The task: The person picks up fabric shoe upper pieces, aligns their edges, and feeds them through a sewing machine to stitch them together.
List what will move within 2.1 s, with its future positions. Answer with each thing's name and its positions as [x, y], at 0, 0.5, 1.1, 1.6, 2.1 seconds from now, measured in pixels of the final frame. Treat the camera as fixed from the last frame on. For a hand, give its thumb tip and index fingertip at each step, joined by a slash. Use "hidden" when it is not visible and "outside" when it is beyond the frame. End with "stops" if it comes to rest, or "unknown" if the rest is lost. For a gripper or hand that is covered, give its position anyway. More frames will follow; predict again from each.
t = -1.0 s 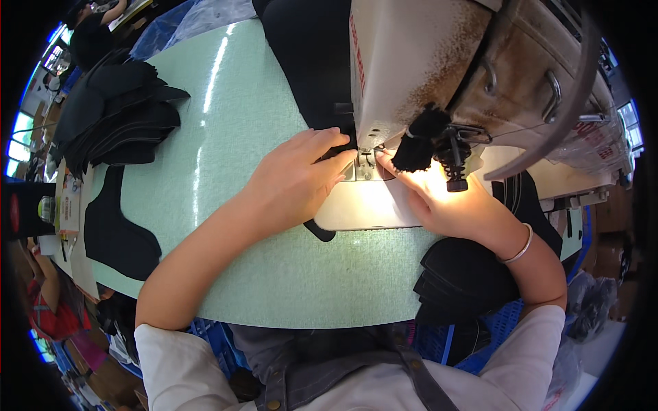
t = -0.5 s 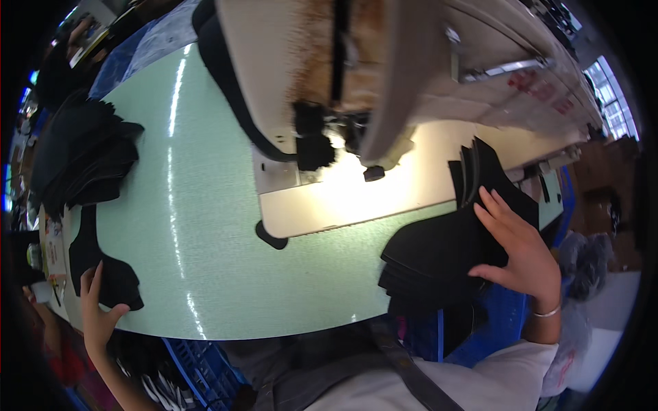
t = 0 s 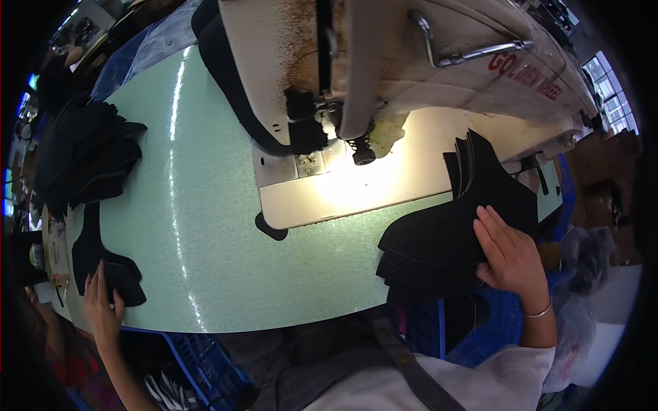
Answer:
black fabric shoe upper piece: [101, 265] [100, 262] [116, 266] [236, 216] [275, 226]
black fabric shoe upper piece: [468, 228] [478, 217] [357, 221] [355, 231] [362, 220]
left hand: [108, 292]/[101, 262] [106, 293]/[104, 264] [126, 280]/[107, 231] [219, 258]/[239, 214] [295, 271]/[313, 208]
right hand: [482, 257]/[479, 223] [532, 217]/[516, 165] [392, 206]/[354, 173] [370, 224]/[335, 195] [368, 225]/[340, 195]

